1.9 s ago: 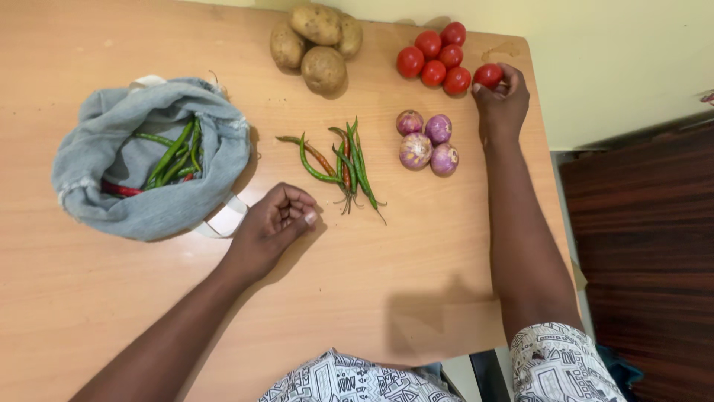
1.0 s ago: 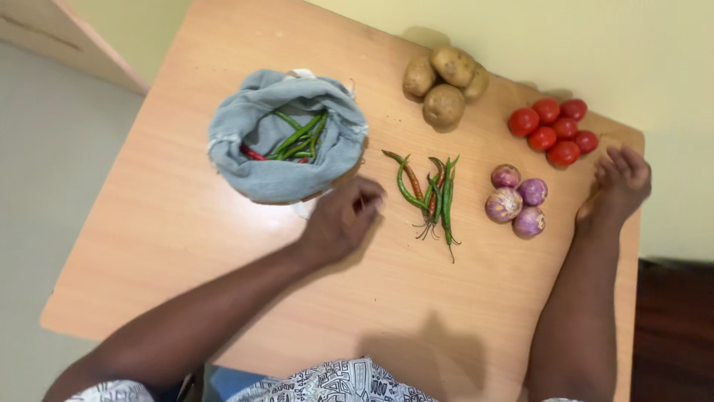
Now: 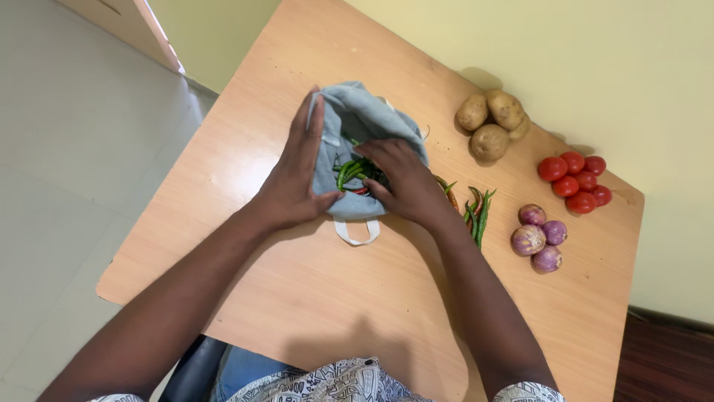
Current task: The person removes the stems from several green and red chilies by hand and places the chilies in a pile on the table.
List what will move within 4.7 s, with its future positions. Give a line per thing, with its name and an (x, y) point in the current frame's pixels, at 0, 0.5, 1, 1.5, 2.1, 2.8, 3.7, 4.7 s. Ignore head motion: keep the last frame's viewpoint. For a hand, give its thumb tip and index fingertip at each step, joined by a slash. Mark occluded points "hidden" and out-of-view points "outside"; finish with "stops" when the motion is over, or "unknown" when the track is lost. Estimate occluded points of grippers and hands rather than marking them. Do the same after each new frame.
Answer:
blue denim bag: (363, 151) (366, 156) (375, 188) stops
curved green chili: hidden (395, 169) (502, 184) (504, 246) (463, 270) (454, 250) (431, 212) (414, 190)
short green chili: hidden hidden (466, 187) hidden hidden (481, 257) hidden (437, 313)
long straight green chili: hidden hidden (434, 185) (468, 247) (459, 229) (439, 224) (421, 204) (411, 189)
left hand: (342, 198)/(320, 97) (317, 185)/(334, 105) (392, 206)/(401, 165) (456, 259)/(451, 249) (455, 257)/(451, 257) (442, 252)/(446, 245) (431, 225)/(435, 221) (432, 210)/(427, 199)
right hand: (366, 185)/(358, 147) (400, 158)/(396, 144) (478, 177)/(478, 165) (487, 241)/(489, 231) (478, 264)/(483, 248) (473, 259)/(491, 239) (462, 267)/(470, 250) (414, 325)/(411, 320)

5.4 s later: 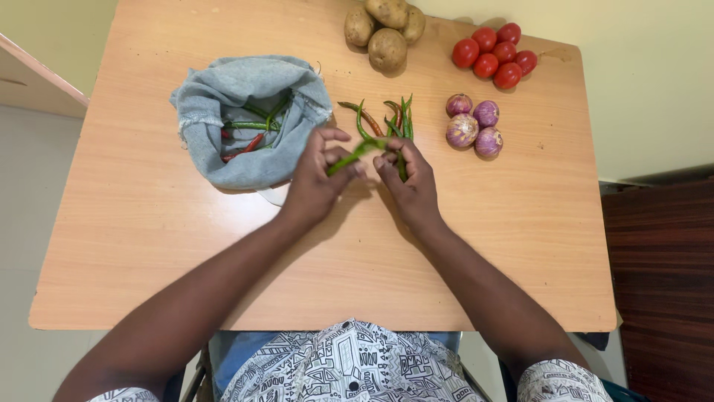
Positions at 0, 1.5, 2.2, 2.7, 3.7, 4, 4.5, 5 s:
curved green chili: (366, 146) (405, 156) (378, 158) (376, 156) (370, 136) stops
short green chili: (400, 165) hidden (393, 180) (398, 172) (385, 160) (390, 158) (385, 166) (393, 133)
long straight green chili: (344, 162) (352, 173) (348, 169) (354, 179) (362, 169) (352, 168) (351, 174) (369, 149)
left hand: (361, 166)/(347, 139) (364, 183)/(364, 181) (370, 183)/(339, 185) (360, 191)/(340, 189) (373, 179)/(379, 179) (365, 179)/(371, 179) (367, 189)/(358, 189) (352, 166)/(359, 162)
right hand: (377, 164)/(372, 149) (384, 162)/(375, 161) (372, 171)/(373, 176) (373, 170)/(365, 168) (396, 152)/(396, 146) (384, 163)/(376, 163) (400, 152)/(392, 153) (398, 149)/(406, 125)

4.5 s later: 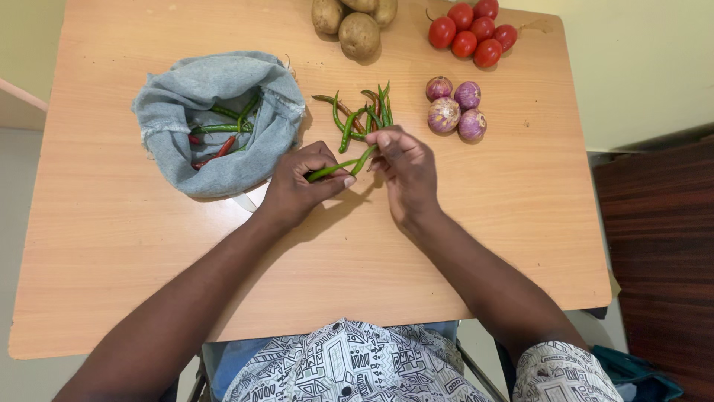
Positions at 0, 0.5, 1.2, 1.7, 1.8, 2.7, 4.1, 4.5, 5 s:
short green chili: (364, 159) (370, 124) (364, 119) (364, 119) (364, 119) (364, 119) hidden hidden hidden
long straight green chili: (330, 170) (348, 141) (376, 139) (379, 142) (375, 139) (379, 144) (364, 106) stops
left hand: (348, 184)/(339, 185) (332, 161)/(339, 155) (346, 173)/(349, 176) (344, 172)/(346, 171) (344, 173)/(348, 171) (337, 179)/(327, 178) (245, 117)/(236, 111) (210, 102)/(207, 92) (216, 110)/(216, 93)
right hand: (378, 142)/(371, 145) (377, 139)/(383, 114) (353, 164)/(344, 161) (371, 150)/(365, 147) (365, 157)/(355, 152) (355, 161)/(347, 161) (355, 158)/(353, 149) (349, 165)/(348, 157) (345, 169)/(345, 163)

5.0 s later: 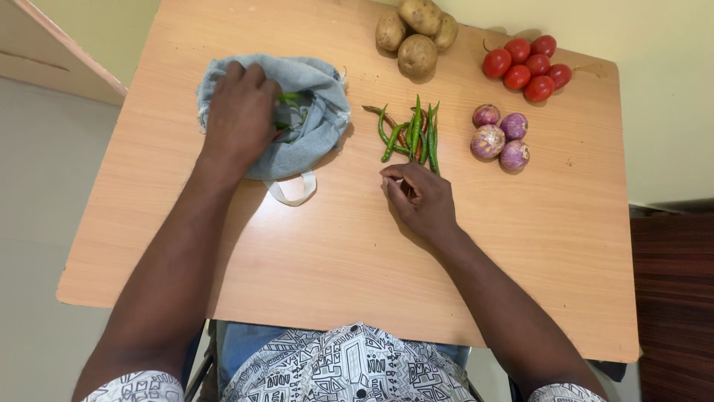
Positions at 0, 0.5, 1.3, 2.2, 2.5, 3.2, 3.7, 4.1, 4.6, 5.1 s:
slender green chili: hidden hidden (405, 143) (380, 156) (371, 159) (416, 158) (419, 161) (423, 161) (416, 161) (421, 168)
bent green chili: hidden hidden (375, 147) (370, 138) (365, 151) (384, 145) (382, 155) (367, 168) (367, 175) (365, 156)
left hand: (271, 108)/(275, 92) (273, 103)/(273, 103) (362, 152)/(373, 134) (372, 162)/(376, 147) (380, 175)/(394, 169) (381, 175)/(394, 183) (381, 184)/(386, 183) (380, 185)/(381, 185) (376, 187)/(378, 188) (380, 185)/(385, 192)
right hand: (384, 181)/(385, 175) (387, 183)/(387, 175) (410, 164)/(412, 144) (381, 182)/(379, 176) (382, 182)/(374, 177) (407, 165)/(403, 157) (417, 161)/(409, 163) (403, 170)/(398, 171) (390, 180)/(385, 180) (416, 167)/(406, 170)

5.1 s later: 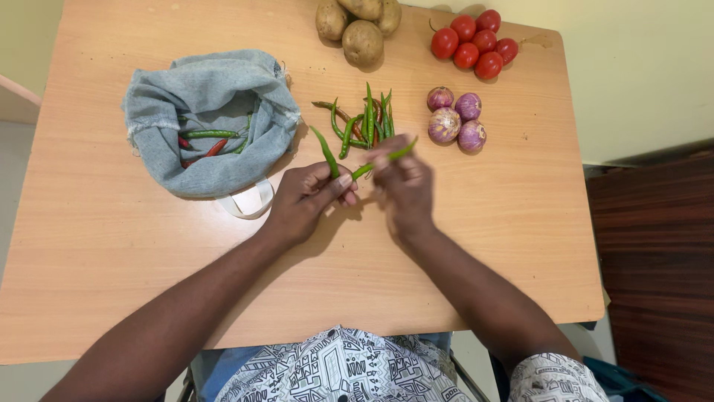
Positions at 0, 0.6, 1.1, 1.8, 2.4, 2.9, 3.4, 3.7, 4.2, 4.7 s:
slender green chili: (385, 160) (377, 162) (378, 154) (372, 144) (380, 155) (388, 112) (366, 126) stops
bent green chili: (327, 152) (321, 168) (328, 178) (326, 173) (314, 160) (281, 125) (359, 157) (369, 156) (374, 156) (371, 162)
left hand: (346, 181)/(352, 187) (345, 180)/(351, 178) (344, 176)/(346, 173) (344, 179)/(348, 176) (344, 179)/(352, 184) (311, 148)/(315, 132) (354, 196)/(335, 133) (346, 172)/(356, 175) (347, 180)/(350, 181) (348, 186)/(345, 184)
right hand: (380, 159)/(370, 163) (404, 143)/(389, 146) (375, 155)/(373, 164) (355, 172)/(394, 118) (361, 168)/(354, 163) (378, 138)/(393, 111) (349, 172)/(348, 176) (356, 171)/(352, 163) (375, 157)/(367, 161) (383, 151)/(371, 154)

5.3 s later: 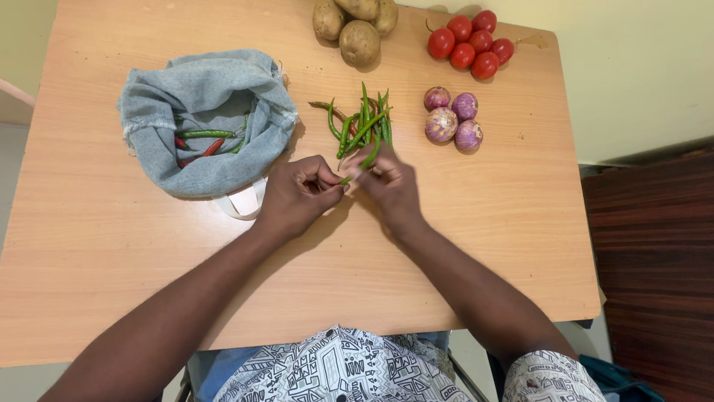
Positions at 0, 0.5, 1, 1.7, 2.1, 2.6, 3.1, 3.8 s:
bent green chili: (368, 159) (375, 155) (393, 129) hidden hidden hidden hidden hidden
dark green chili: (206, 134) (206, 134) (206, 134) (216, 131) (202, 124) (143, 47) (362, 149) (340, 142)
red chili: (212, 147) (212, 147) (212, 147) hidden hidden (161, 65) (374, 154) (371, 157)
left hand: (342, 188)/(335, 190) (343, 184)/(347, 185) (323, 161)/(335, 159) (224, 147)/(218, 116) (201, 129)/(203, 121) (152, 40)/(125, 36) (343, 167)/(332, 155) (341, 172)/(336, 167)
right hand: (354, 169)/(350, 170) (355, 167)/(351, 166) (376, 144)/(375, 129) (370, 146)/(369, 146) (366, 149)/(364, 147) (364, 160)/(363, 158) (365, 157)/(361, 155) (378, 147)/(369, 151)

